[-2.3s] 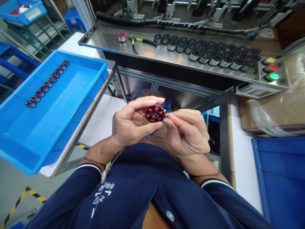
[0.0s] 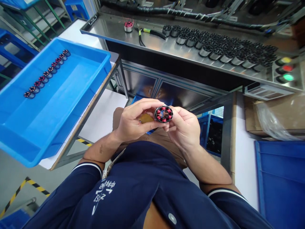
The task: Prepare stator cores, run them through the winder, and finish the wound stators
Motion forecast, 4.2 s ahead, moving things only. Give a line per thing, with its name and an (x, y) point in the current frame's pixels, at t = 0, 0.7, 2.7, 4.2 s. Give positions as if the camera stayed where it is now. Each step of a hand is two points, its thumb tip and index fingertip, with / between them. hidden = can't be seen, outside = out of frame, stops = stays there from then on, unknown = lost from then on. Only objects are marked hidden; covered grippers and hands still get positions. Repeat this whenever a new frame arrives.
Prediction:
black stator with red copper windings: (163, 114) (163, 117) (159, 109) (167, 115)
left hand: (162, 127)/(163, 105) (160, 126)/(166, 108) (151, 120)/(159, 102) (146, 91)/(162, 95)
right hand: (169, 109)/(168, 118) (170, 111)/(168, 119) (167, 105)/(170, 110) (181, 94)/(182, 109)

